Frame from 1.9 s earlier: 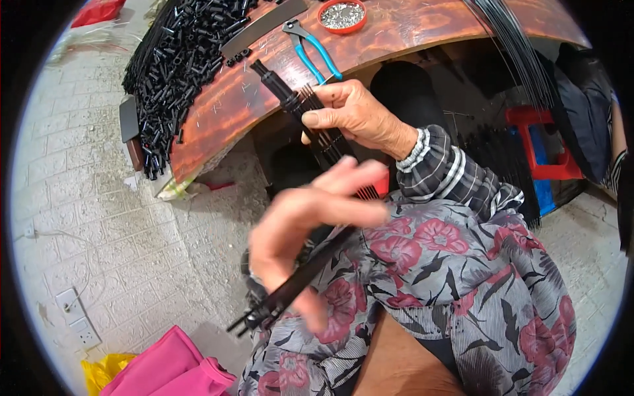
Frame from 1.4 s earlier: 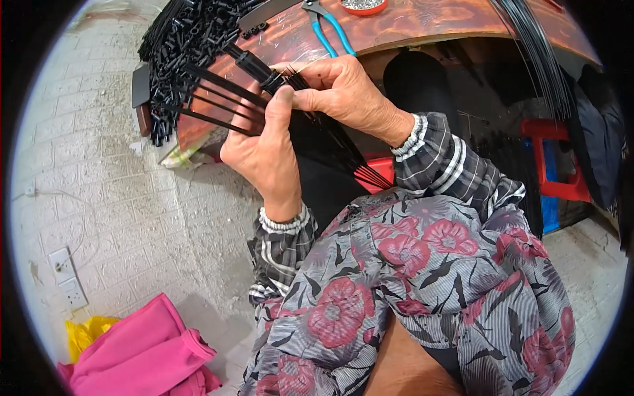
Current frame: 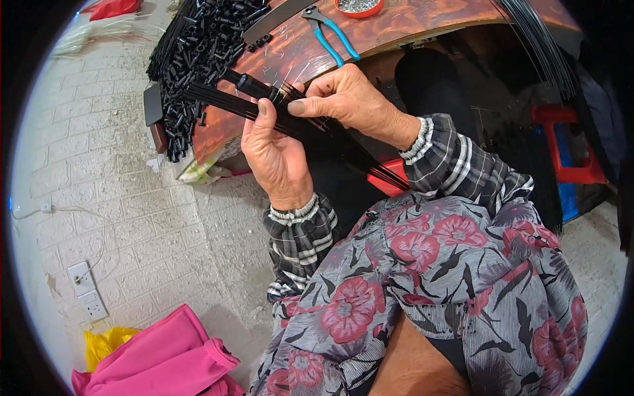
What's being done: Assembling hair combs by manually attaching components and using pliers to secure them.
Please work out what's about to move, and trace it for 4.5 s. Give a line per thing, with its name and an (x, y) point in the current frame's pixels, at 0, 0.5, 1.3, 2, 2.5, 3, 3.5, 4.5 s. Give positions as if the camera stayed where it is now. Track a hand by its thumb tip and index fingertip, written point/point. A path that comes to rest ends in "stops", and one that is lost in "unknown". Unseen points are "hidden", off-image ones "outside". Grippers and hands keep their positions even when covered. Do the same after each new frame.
left hand: (267, 114)/(264, 94) (264, 102)/(276, 91) (264, 95)/(266, 90) (262, 95)/(267, 87) (269, 89)/(267, 81) (262, 86)/(266, 79) (258, 93)/(266, 86) (261, 89)/(266, 81)
right hand: (300, 116)/(323, 123) (296, 112)/(320, 118) (290, 110)/(315, 117) (292, 106)/(315, 114) (290, 107)/(309, 113) (290, 103)/(305, 106) (292, 103)/(318, 110) (293, 105)/(317, 110)

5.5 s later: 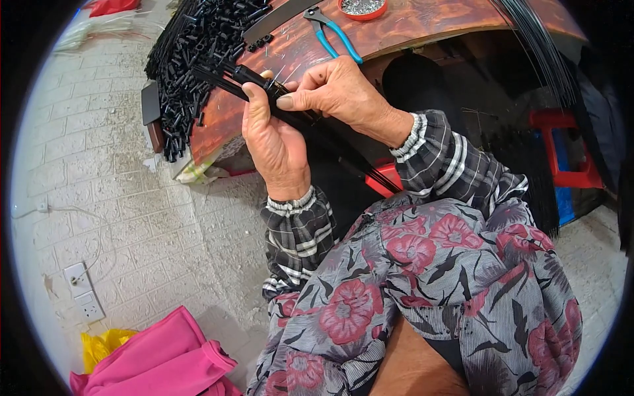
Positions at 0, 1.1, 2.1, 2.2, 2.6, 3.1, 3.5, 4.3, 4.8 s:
black umbrella rib assembly: (300, 123) (295, 125) (286, 138) (283, 139) (280, 142) (276, 138) (283, 140) (276, 141) (287, 128)
blue-handled pliers: (330, 35) (330, 35) (330, 35) (330, 35) (330, 35) (330, 35) (330, 35) (339, 63) (326, 92)
left hand: (248, 95)/(272, 83) (244, 114)/(266, 92) (236, 133)/(275, 95) (233, 133)/(270, 93) (232, 137)/(272, 98) (230, 130)/(267, 93) (237, 141)/(268, 105) (221, 144)/(274, 99) (232, 125)/(299, 92)
right hand: (291, 109)/(309, 113) (287, 120)/(313, 116) (288, 140)/(286, 127) (283, 132)/(276, 108) (278, 123)/(294, 124) (287, 106)/(287, 104) (315, 113)/(315, 85) (375, 82)/(363, 68) (372, 95)/(322, 69)

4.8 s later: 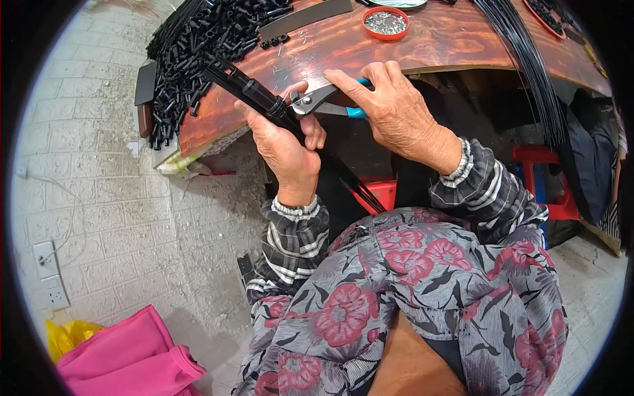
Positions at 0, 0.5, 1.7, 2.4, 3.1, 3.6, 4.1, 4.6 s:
black umbrella rib assembly: (295, 129) (322, 123) (333, 130) (340, 132) (328, 127) (333, 125) (324, 121) (318, 127)
blue-handled pliers: (339, 101) (395, 104) (396, 104) (403, 125) (378, 122) (394, 106) (378, 90) (339, 67)
left hand: (240, 115)/(313, 95) (342, 114)/(333, 88) (360, 122)/(357, 103) (292, 119)/(367, 106) (274, 105)/(356, 103) (282, 102)/(358, 94) (270, 103)/(343, 86) (271, 110)/(314, 77)
right hand: (381, 112)/(341, 77) (435, 159)/(423, 144) (430, 133)/(421, 96) (439, 182)/(439, 163) (401, 140)/(408, 131) (432, 120)/(433, 109) (418, 103)/(420, 94) (331, 115)/(335, 114)

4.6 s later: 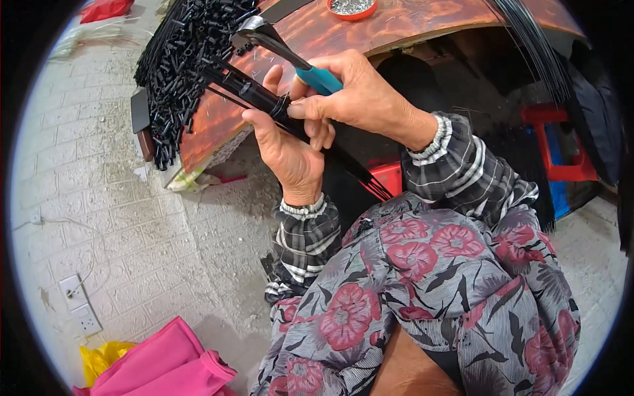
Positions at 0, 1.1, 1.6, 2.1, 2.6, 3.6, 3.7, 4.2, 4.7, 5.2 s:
black umbrella rib assembly: (297, 129) (292, 137) (291, 135) (289, 138) (291, 135) (295, 140) (295, 145) (307, 138) (289, 140) (286, 143)
blue-handled pliers: (299, 65) (334, 77) (331, 84) (325, 88) (334, 86) (368, 109) (370, 125) (391, 122) (420, 195) (421, 176)
left hand: (244, 124)/(285, 79) (241, 127)/(287, 86) (247, 129)/(289, 84) (242, 129)/(291, 89) (244, 128)/(297, 90) (313, 140)/(310, 94) (318, 143)/(317, 103) (332, 142)/(333, 97) (313, 125)/(314, 98) (234, 139)/(301, 92)
right hand: (304, 115)/(310, 112) (346, 109)/(361, 100) (381, 85)/(327, 63) (380, 87)/(324, 61) (386, 85)/(337, 64) (405, 143)/(399, 129) (416, 178)/(411, 165) (422, 180)/(415, 164) (439, 194)/(443, 186) (441, 190)/(405, 178)

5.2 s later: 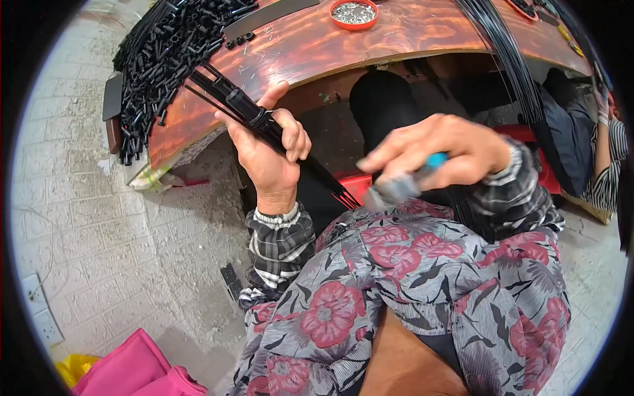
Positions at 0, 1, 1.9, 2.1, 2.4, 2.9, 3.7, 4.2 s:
black umbrella rib assembly: (275, 139) (290, 129) (311, 133) (322, 133) (312, 131) (305, 127) (303, 122) (296, 120)
blue-handled pliers: (411, 180) (339, 100) (375, 94) (397, 118) (375, 115) (363, 100) (359, 98) (369, 36)
left hand: (221, 127)/(297, 90) (235, 115)/(311, 87) (341, 138)/(325, 91) (351, 147)/(341, 101) (321, 135)/(339, 100) (247, 116)/(332, 95) (249, 112)/(328, 94) (245, 112)/(317, 94)
right hand: (430, 194)/(395, 182) (370, 113)/(341, 75) (416, 124)/(407, 100) (444, 181)/(431, 163) (429, 143)/(414, 119) (393, 114)/(367, 65) (394, 105)/(394, 90) (378, 70)/(393, 64)

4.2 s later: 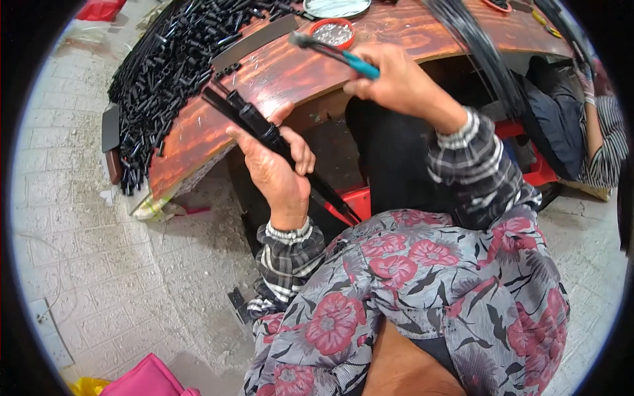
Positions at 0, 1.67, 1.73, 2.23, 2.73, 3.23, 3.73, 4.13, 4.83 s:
blue-handled pliers: (343, 57) (308, 22) (307, 19) (310, 29) (328, 1) (354, 36) (344, 72) (330, 71) (321, 90)
small silver metal cap: hidden hidden hidden hidden hidden (318, 73) (298, 107) hidden hidden
right hand: (355, 90)/(369, 82) (349, 41)/(344, 37) (350, 41)/(346, 36) (350, 44)/(345, 39) (348, 37)/(345, 31) (335, 75)/(334, 67) (312, 120)/(314, 114) (302, 118)/(303, 117) (305, 129)/(304, 122)

